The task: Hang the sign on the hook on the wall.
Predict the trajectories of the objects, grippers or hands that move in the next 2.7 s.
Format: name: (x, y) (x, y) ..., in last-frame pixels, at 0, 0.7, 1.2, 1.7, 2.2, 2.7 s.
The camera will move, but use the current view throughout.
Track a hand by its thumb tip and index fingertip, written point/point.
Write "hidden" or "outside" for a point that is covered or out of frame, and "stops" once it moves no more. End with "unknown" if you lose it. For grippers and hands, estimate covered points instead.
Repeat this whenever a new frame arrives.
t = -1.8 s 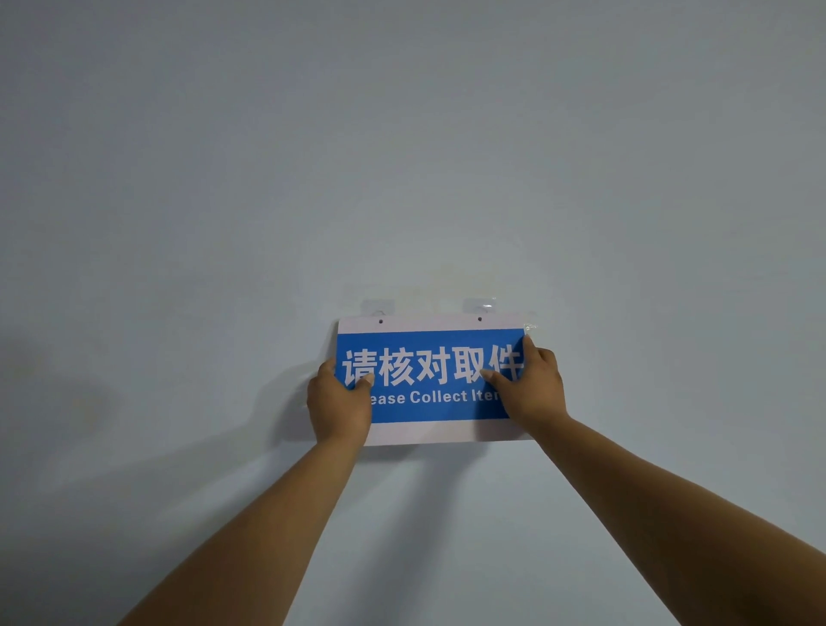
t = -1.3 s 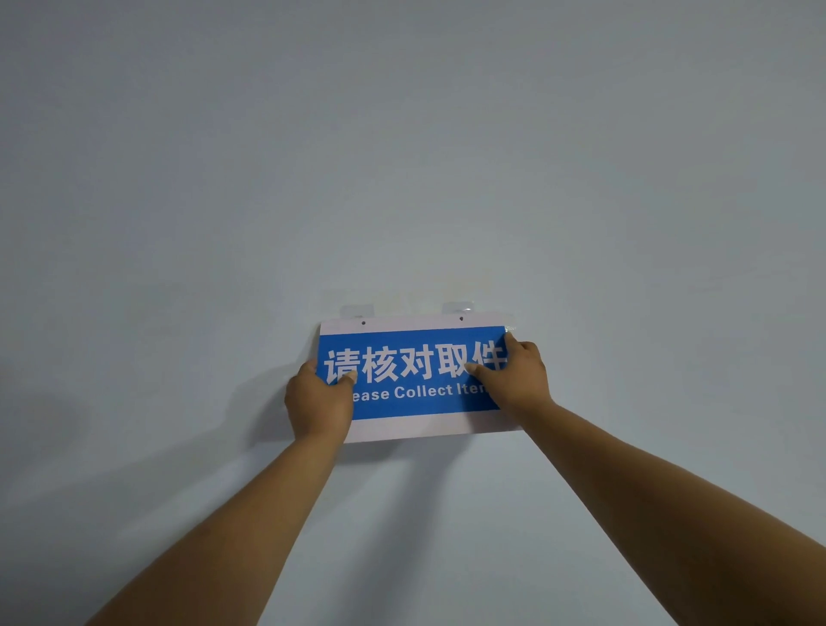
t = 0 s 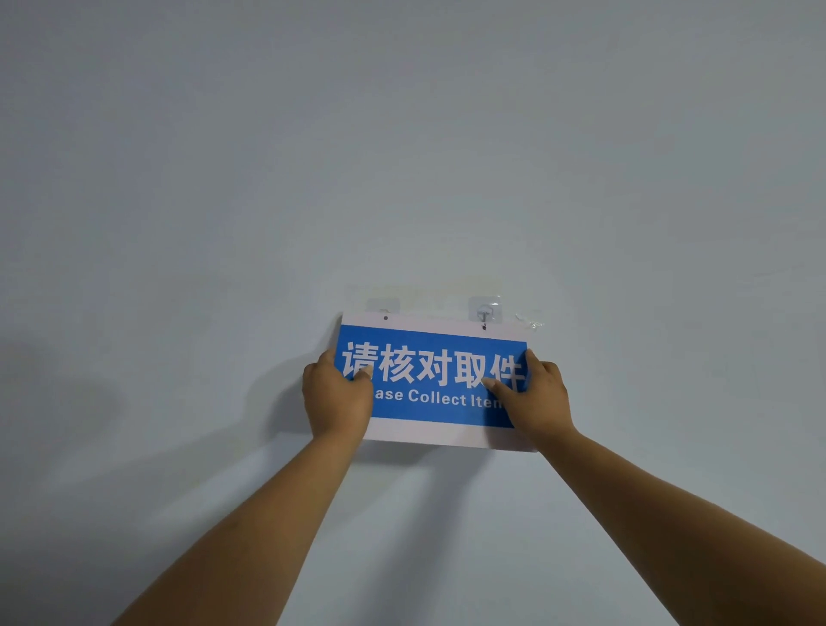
left hand: (366, 366)/(349, 354) (371, 387)/(348, 376) (380, 398)/(352, 381) (378, 414)/(359, 400) (378, 420)/(359, 404) (378, 422)/(356, 407)
right hand: (488, 375)/(522, 354) (493, 390)/(528, 350) (488, 401)/(525, 362) (495, 414)/(529, 384) (498, 421)/(515, 389) (494, 428)/(512, 393)

